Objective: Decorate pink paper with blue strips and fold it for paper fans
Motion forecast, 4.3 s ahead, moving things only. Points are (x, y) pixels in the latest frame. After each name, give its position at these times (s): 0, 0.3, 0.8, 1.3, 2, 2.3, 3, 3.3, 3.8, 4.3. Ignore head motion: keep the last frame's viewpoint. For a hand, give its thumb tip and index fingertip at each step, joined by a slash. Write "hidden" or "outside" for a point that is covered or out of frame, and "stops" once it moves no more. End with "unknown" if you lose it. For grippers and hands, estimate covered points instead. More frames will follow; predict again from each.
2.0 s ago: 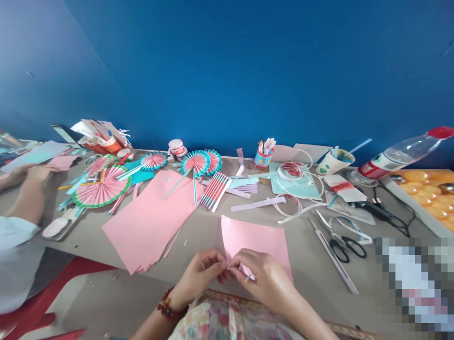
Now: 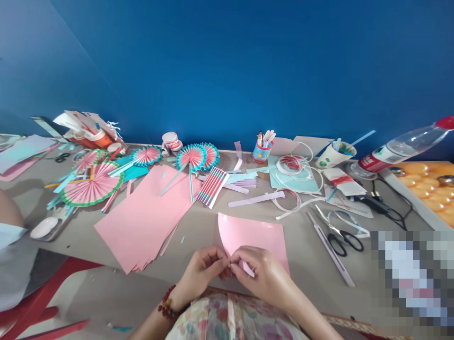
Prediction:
pink paper sheet: (253, 248) (254, 249) (255, 249) (255, 249) (253, 255) (252, 252) (270, 240) (252, 247) (244, 253) (241, 254)
white tape backing strip: hidden hidden hidden hidden (249, 278) (248, 265) (328, 271) (337, 265) (260, 252) (256, 259)
white tape backing strip: hidden hidden hidden hidden hidden hidden (269, 205) (254, 217) (265, 220) (248, 218)
left hand: (229, 259)/(228, 269) (231, 259)/(229, 269) (231, 259)/(229, 269) (232, 258)/(229, 270) (222, 262)/(219, 273) (224, 261)/(226, 267) (214, 230)/(211, 235) (212, 227)/(204, 235) (223, 241)/(225, 243) (226, 240)/(225, 248)
right hand: (236, 265)/(234, 270) (236, 264)/(234, 270) (237, 264)/(235, 272) (239, 263)/(239, 272) (242, 256)/(238, 252) (247, 256)/(226, 237) (315, 219)/(318, 221) (336, 216)/(337, 216) (243, 235)/(233, 233) (242, 239)/(232, 236)

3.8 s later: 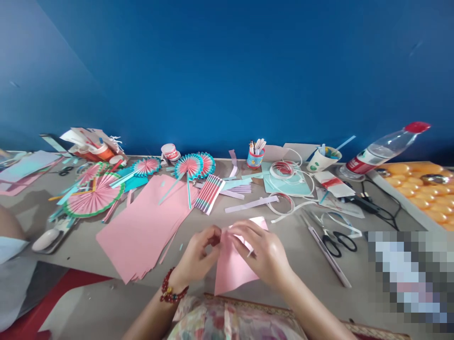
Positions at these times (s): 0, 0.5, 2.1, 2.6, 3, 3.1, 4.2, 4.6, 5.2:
pink paper sheet: (239, 257) (236, 257) (235, 255) (219, 259) (231, 258) (235, 258) (239, 257) stops
white tape backing strip: (252, 253) (247, 259) (313, 248) (426, 279) (350, 247) (349, 245) (219, 165) (233, 171) (222, 165)
white tape backing strip: (255, 222) (240, 221) (301, 223) (398, 228) (346, 215) (343, 213) (280, 207) (281, 207) (280, 202)
left hand: (218, 245)/(219, 247) (220, 243)/(220, 251) (195, 233)/(191, 244) (198, 232)/(196, 240) (199, 233)/(198, 238) (200, 233)/(200, 239) (202, 167)/(205, 164) (225, 170)/(231, 162) (217, 261)/(222, 256)
right hand: (235, 237)/(227, 236) (235, 241)/(225, 238) (338, 223)/(339, 220) (439, 238)/(452, 234) (391, 220)/(392, 213) (379, 216)/(375, 211) (279, 210)/(276, 211) (290, 214)/(290, 215) (258, 209)/(252, 202)

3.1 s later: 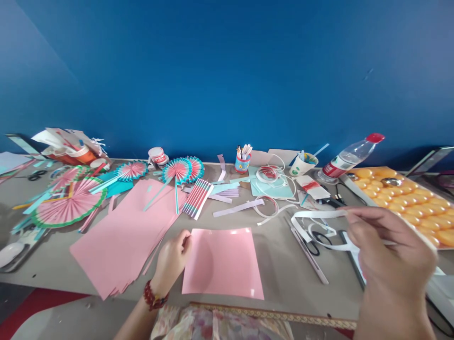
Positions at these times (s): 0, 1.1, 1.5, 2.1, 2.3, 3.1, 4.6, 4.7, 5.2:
white tape backing strip: (325, 244) (209, 169) (222, 175) (211, 169) stops
white tape backing strip: (319, 214) (265, 208) stops
lavender paper strip: (238, 208) (238, 208) (238, 208) (237, 209) (237, 210) (222, 232) (226, 242) (225, 246) (227, 238)
left hand: (188, 239)/(189, 244) (191, 171)/(194, 168) (214, 174)/(219, 166) (205, 266)/(210, 261) (204, 253)/(211, 249) (208, 225)/(205, 229) (197, 246)/(197, 257) (196, 248)/(194, 259) (197, 240)/(197, 244)
right hand: (348, 217)/(345, 212) (264, 213)/(262, 213) (275, 216)/(275, 218) (246, 212)/(241, 205) (239, 208)/(234, 208) (240, 234)/(238, 239) (259, 233)/(261, 239) (258, 240)/(261, 247) (259, 241)/(258, 245)

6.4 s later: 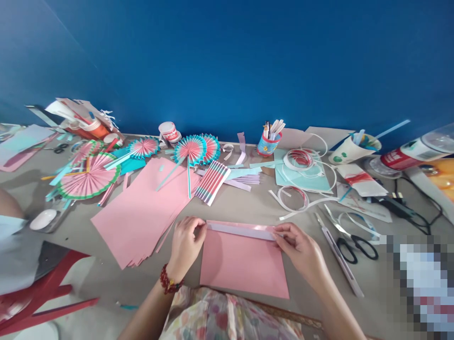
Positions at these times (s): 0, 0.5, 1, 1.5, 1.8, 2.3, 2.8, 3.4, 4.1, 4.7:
lavender paper strip: (242, 231) (240, 225) (240, 223) (240, 220) stops
right hand: (274, 235)/(276, 234) (275, 235)/(269, 236) (268, 231)/(269, 231) (267, 230)/(268, 231) (266, 230)/(268, 231) stops

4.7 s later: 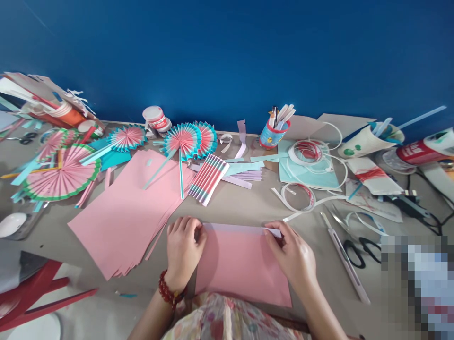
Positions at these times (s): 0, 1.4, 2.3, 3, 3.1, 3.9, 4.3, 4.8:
lavender paper strip: (241, 230) (245, 234) (249, 236) (248, 243) stops
lavender paper strip: hidden hidden hidden hidden hidden (241, 180) (268, 190) (252, 223)
pleated pink paper with blue edges: (209, 179) (209, 179) (209, 179) (209, 179) (209, 179) (209, 179) (214, 179) (215, 209)
light blue paper strips: (245, 167) (245, 167) (245, 167) (245, 167) (245, 167) (245, 167) (260, 173) (262, 176)
left hand: (198, 229)/(199, 232) (259, 283)/(269, 242) (261, 285)/(268, 244) (206, 266)/(209, 233) (205, 265)/(209, 233) (228, 255)/(237, 231) (244, 215)/(249, 188) (252, 216)/(261, 212)
right hand: (269, 231)/(268, 230) (271, 233)/(269, 227) (281, 245)/(274, 229) (282, 254)/(278, 231) (284, 253)/(282, 232) (254, 187)/(253, 188) (298, 188)/(286, 186) (272, 229)/(272, 205)

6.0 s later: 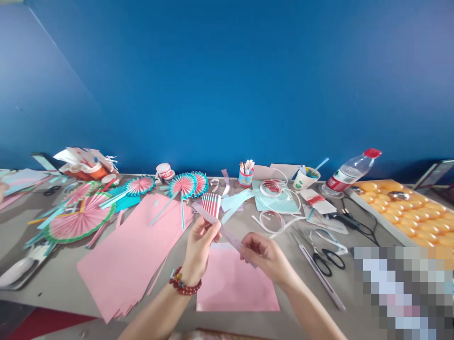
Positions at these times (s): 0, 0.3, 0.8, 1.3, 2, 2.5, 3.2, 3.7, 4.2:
lavender paper strip: (226, 233) (225, 235) (228, 237) (230, 241) (233, 271) (240, 281) (234, 296) (235, 301) (234, 303)
left hand: (220, 223)/(218, 224) (219, 225)/(217, 226) (217, 229)/(215, 229) (205, 229)/(203, 231) (198, 266)/(198, 269) (198, 274)/(199, 272) (198, 291)/(198, 293) (197, 296)/(200, 301) (193, 298)/(197, 303)
right hand: (239, 247)/(245, 253) (242, 247)/(247, 256) (246, 246)/(250, 255) (254, 250)/(257, 261) (267, 275)/(267, 283) (280, 279)/(269, 282) (269, 294)/(273, 303) (269, 296)/(264, 297) (267, 297)/(263, 296)

